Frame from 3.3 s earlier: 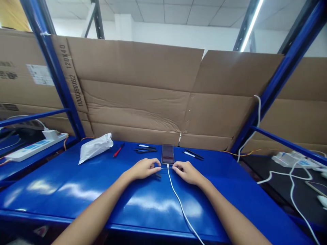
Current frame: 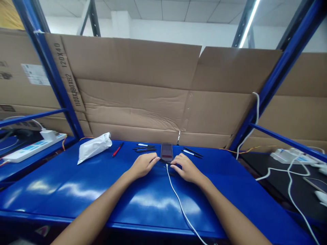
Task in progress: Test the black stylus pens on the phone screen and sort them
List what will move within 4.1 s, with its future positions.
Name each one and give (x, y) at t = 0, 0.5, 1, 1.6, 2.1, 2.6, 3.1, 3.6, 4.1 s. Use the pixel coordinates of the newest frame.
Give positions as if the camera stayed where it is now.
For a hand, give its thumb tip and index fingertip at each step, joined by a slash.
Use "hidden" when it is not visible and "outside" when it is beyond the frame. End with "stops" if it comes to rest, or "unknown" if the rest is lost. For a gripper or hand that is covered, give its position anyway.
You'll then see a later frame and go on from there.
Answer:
black stylus pen: (166, 162) (173, 157) (167, 156) (167, 159) (167, 169) (168, 177) stops
left hand: (159, 158)/(155, 164) (154, 151)/(151, 158) (157, 155)/(160, 153) (158, 156)/(160, 155) (160, 171)/(162, 169) (162, 170)/(164, 170) (165, 169)/(167, 170) (165, 168)/(167, 167) (161, 166)/(163, 166)
right hand: (172, 165)/(171, 168) (172, 165)/(172, 166) (176, 161)/(174, 160) (177, 162)/(173, 161) (175, 169)/(174, 169) (174, 166)/(174, 169) (172, 168)/(171, 168) (180, 160)/(177, 160) (179, 163)/(175, 163)

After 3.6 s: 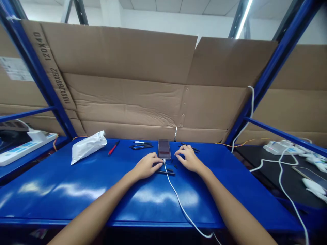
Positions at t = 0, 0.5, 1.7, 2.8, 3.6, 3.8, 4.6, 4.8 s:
left hand: (162, 164)/(165, 163) (158, 162)/(160, 162) (163, 162)/(163, 162) (164, 159)/(165, 160) (162, 163)/(163, 164) (158, 166)/(159, 167) (153, 159)/(153, 161) (156, 160)/(155, 161)
right hand: (177, 155)/(174, 156) (176, 159)/(172, 159) (174, 161)/(172, 162) (170, 160)/(169, 162) (169, 160)/(167, 162) (171, 162)/(169, 162) stops

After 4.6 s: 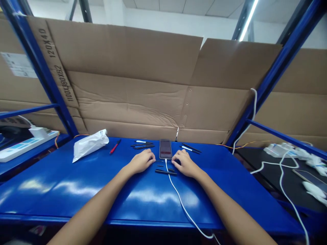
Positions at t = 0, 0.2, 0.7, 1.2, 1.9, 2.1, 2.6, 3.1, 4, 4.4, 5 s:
black stylus pen: (166, 172) (166, 172) (166, 172) (166, 172) (166, 172) (166, 172) (167, 173) (166, 165) (165, 161) stops
left hand: (155, 159)/(155, 161) (157, 160)/(157, 161) (158, 161)/(157, 162) (161, 162)/(160, 163) (161, 160)/(160, 162) (161, 164)/(160, 165) (163, 175)/(163, 171) (160, 166)/(160, 166) (158, 161)/(158, 163) stops

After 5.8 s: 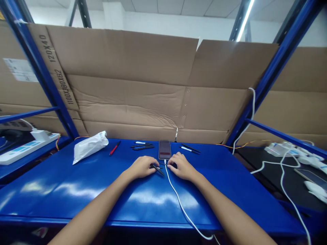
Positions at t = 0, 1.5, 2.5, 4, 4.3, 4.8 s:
black stylus pen: (157, 169) (160, 161) (161, 160) (161, 155) stops
left hand: (155, 169)/(159, 167) (165, 162)/(162, 160) (162, 158)/(159, 162) (157, 154)/(156, 158) stops
right hand: (169, 166)/(169, 166) (166, 159)/(163, 158) (171, 161)/(167, 159) (177, 159)/(177, 160) (181, 156)/(182, 158) (180, 158)/(180, 160)

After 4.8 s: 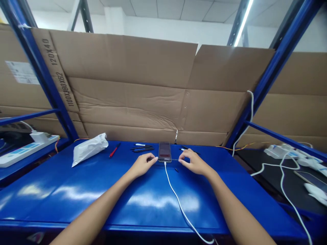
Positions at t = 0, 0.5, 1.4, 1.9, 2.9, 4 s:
small black pen tip: (176, 169) (176, 169) (176, 165) (175, 163) (171, 162) hidden
left hand: (158, 158)/(156, 162) (161, 164)/(164, 164) (160, 163)/(164, 162) (160, 164)/(163, 162) (160, 165)/(164, 164) (162, 164)/(164, 166)
right hand: (180, 160)/(180, 163) (174, 163)/(176, 166) (173, 170)/(174, 165) (175, 163)/(174, 164) (173, 163)/(171, 162) (171, 161)/(172, 166)

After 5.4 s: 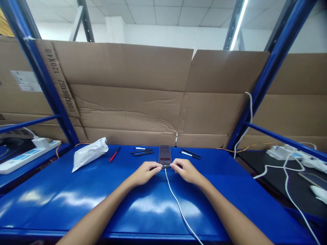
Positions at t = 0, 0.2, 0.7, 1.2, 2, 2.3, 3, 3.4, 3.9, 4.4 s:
left hand: (162, 168)/(163, 172) (162, 168)/(160, 176) (163, 168)/(165, 168) (162, 167)/(163, 171) (162, 167)/(165, 168) (162, 166)/(163, 171) (163, 167)/(163, 172) (162, 168)/(166, 168) (159, 158)/(153, 146) (159, 157)/(156, 147)
right hand: (171, 164)/(174, 171) (170, 168)/(171, 169) (171, 160)/(175, 173) (170, 164)/(173, 171) (171, 161)/(176, 174) (169, 165)/(170, 167) (170, 166)/(171, 168) (170, 164)/(175, 176) (164, 171)/(167, 181) (165, 172)/(169, 180)

